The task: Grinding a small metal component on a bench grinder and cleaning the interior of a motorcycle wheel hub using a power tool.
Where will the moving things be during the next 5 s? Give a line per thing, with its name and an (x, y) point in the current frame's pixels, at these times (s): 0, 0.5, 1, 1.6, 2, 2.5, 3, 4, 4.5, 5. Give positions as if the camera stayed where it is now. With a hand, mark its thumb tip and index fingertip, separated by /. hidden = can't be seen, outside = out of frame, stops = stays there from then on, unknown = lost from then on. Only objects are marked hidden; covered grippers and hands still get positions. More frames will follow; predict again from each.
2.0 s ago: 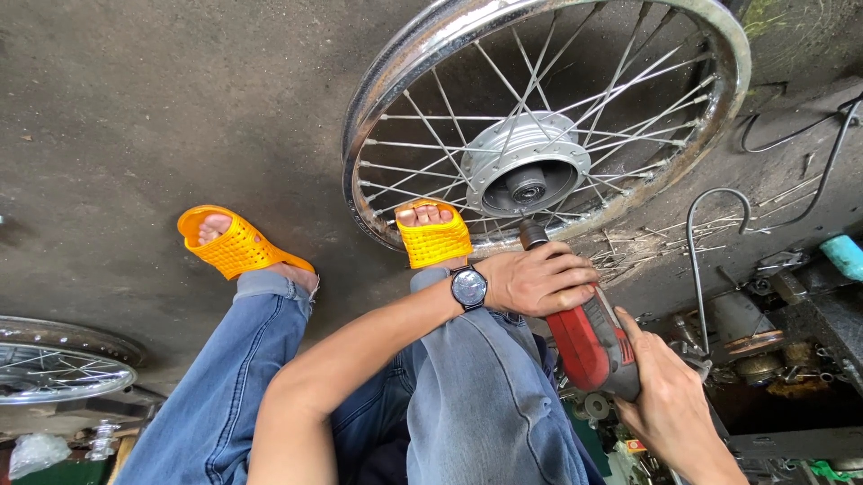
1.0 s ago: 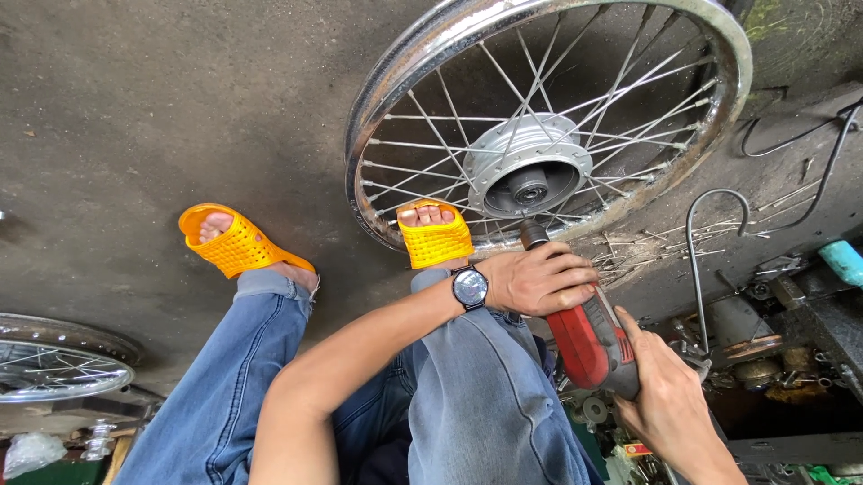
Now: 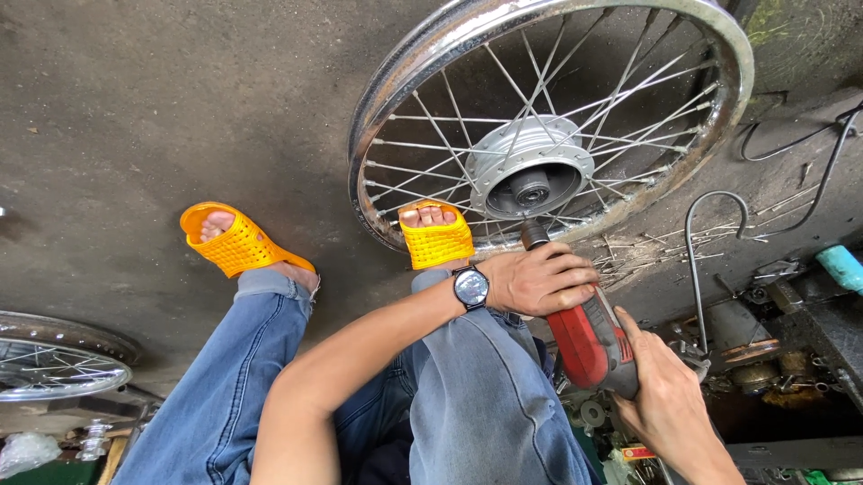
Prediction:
red and grey electric drill: (581, 326) (581, 324) (581, 323) (582, 323) (588, 339) (652, 367) (588, 389) (584, 397) (575, 395) (579, 386)
spoked motorcycle wheel with silver hub: (534, 154) (534, 154) (534, 154) (534, 154) (534, 154) (534, 154) (524, 158) (513, 145) (530, 145) (538, 154)
left hand: (579, 298)/(594, 291) (578, 295)/(593, 290) (577, 295)/(593, 289) (579, 293)/(594, 288) (592, 320)/(602, 310) (555, 218)/(569, 232) (379, 170)/(355, 156) (360, 227)/(333, 232) (366, 237)/(343, 237) (364, 227)/(339, 228)
right hand: (615, 394)/(621, 309) (614, 393)/(621, 308) (620, 393)/(623, 306) (612, 393)/(622, 307) (616, 406)/(632, 330) (668, 441)/(715, 393) (595, 437)/(653, 427) (581, 433)/(626, 421) (574, 444)/(624, 417) unknown

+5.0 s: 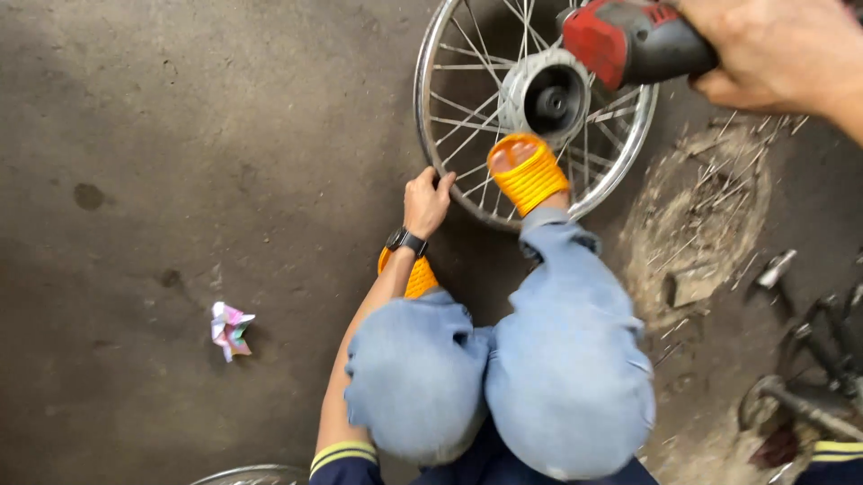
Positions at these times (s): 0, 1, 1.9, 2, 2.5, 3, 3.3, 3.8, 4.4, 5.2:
red and grey electric drill: (674, 116) (690, 131) (665, 138) (665, 139) (664, 136) (659, 121) (654, 113) (653, 98) (653, 106) (652, 110)
left hand: (450, 172)/(436, 189) (671, 102)/(679, 80) (640, 105)/(645, 97) (639, 107)/(644, 99) (637, 105)/(642, 96) (630, 96)/(636, 85) (631, 93)/(631, 79) (626, 90)/(624, 68) (634, 113)/(625, 79) (625, 108)/(624, 79)

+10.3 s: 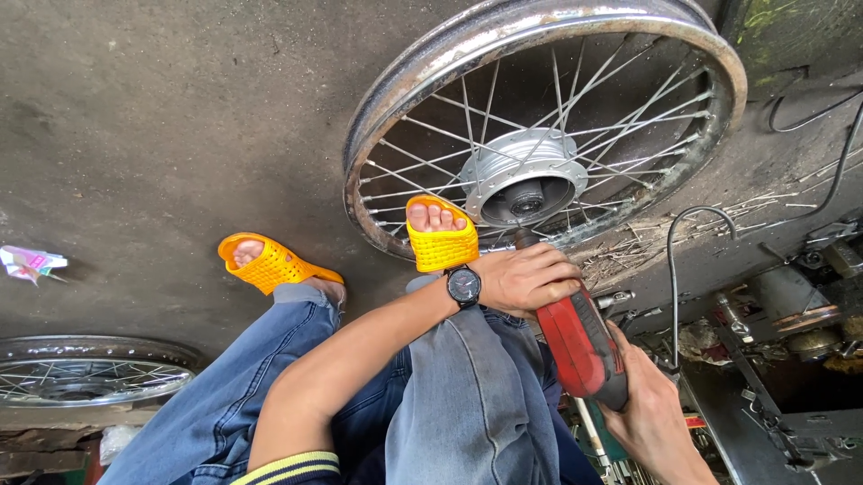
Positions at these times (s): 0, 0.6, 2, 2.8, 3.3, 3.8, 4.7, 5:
red and grey electric drill: (572, 330) (571, 328) (568, 324) (602, 391) (640, 402) (788, 237) (717, 194) (717, 194)
left hand: (557, 314)/(577, 285) (558, 306)/(577, 284) (548, 295)/(574, 279) (619, 381)/(628, 373) (674, 449)/(708, 434) (532, 313)/(602, 302) (195, 409)/(182, 393) outside
right hand: (605, 395)/(611, 324) (601, 389)/(610, 323) (599, 384)/(606, 320) (631, 464)/(643, 365) (607, 375)/(643, 347) (766, 229)/(793, 250) (364, 119)/(422, 105) (402, 169)/(417, 148)

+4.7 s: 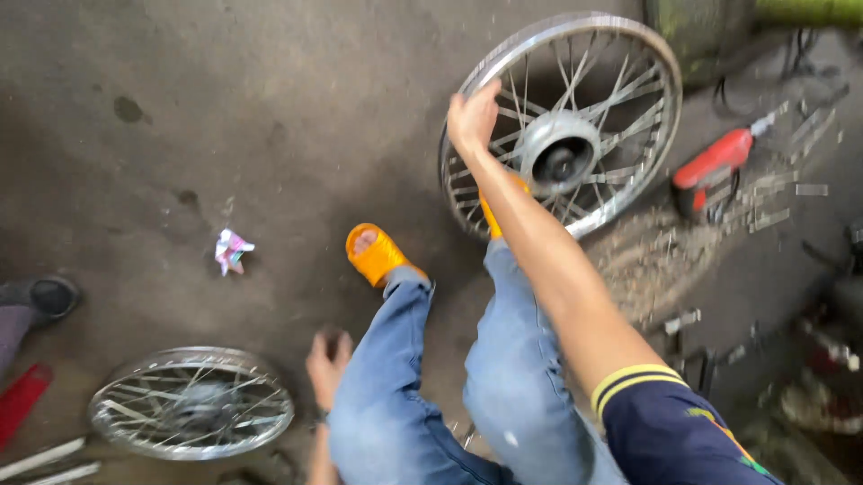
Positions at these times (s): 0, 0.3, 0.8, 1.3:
spoked motorcycle wheel with silver hub: (560, 141) (561, 151) (585, 198) (549, 163)
left hand: (338, 333)/(328, 323) (219, 442)/(210, 432) outside outside
right hand: (458, 98)/(487, 91) (481, 119)/(489, 106) (807, 325)/(756, 319) (730, 266)/(694, 276)

